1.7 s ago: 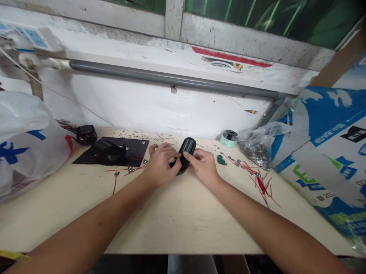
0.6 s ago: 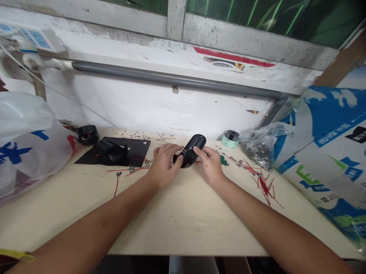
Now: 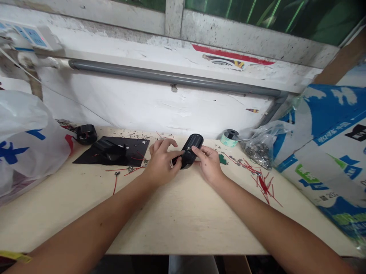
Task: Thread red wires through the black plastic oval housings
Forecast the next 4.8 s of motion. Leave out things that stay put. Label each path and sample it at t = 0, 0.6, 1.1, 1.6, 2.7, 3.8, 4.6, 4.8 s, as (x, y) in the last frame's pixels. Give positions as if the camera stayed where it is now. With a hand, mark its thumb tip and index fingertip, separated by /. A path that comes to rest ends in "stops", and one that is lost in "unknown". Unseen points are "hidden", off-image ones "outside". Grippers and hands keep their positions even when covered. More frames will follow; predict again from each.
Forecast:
black plastic oval housing with red wire lead: (190, 151) (190, 151) (190, 151) (189, 154) (186, 157) (191, 153) (189, 157) (189, 157)
left hand: (179, 158)/(185, 155) (179, 156)/(183, 154) (184, 159)/(185, 161) (182, 156)/(189, 152) (173, 144)/(178, 143) (159, 152)/(163, 148) (167, 154)/(168, 156) (165, 154)/(166, 155)
right hand: (192, 146)/(194, 154) (191, 147)/(191, 153) (192, 146)/(196, 155) (193, 146)/(196, 154) (190, 148)/(193, 156) (194, 146)/(199, 153) (192, 148)/(195, 147) (190, 149)/(195, 142)

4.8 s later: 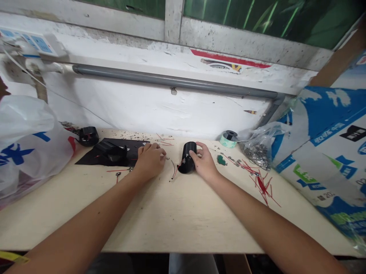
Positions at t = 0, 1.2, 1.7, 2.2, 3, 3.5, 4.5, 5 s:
black plastic oval housing with red wire lead: (188, 158) (183, 162) stops
left hand: (165, 155)/(166, 156) (179, 153)/(183, 153) (177, 153)/(181, 155) (175, 154)/(183, 157) (177, 154)/(182, 158) (173, 155)/(182, 158) (177, 152)/(182, 153) (180, 151)/(183, 149)
right hand: (189, 150)/(195, 143) (184, 154)/(181, 155) (184, 155)/(181, 157) (184, 156)/(181, 158) (184, 157)/(180, 160) (184, 157)/(180, 160) (188, 151)/(183, 153) (183, 152)/(182, 154)

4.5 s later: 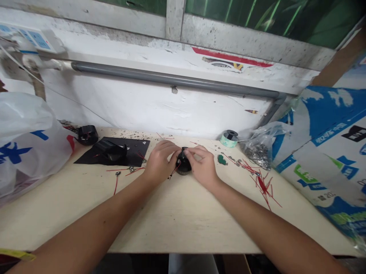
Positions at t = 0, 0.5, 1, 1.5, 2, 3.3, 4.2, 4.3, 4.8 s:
right hand: (188, 150)/(184, 152) (183, 151)/(183, 153) (195, 147)/(192, 149) (185, 153)/(185, 157) (185, 153)/(185, 157) (184, 154)/(185, 155) (182, 156)/(180, 160) stops

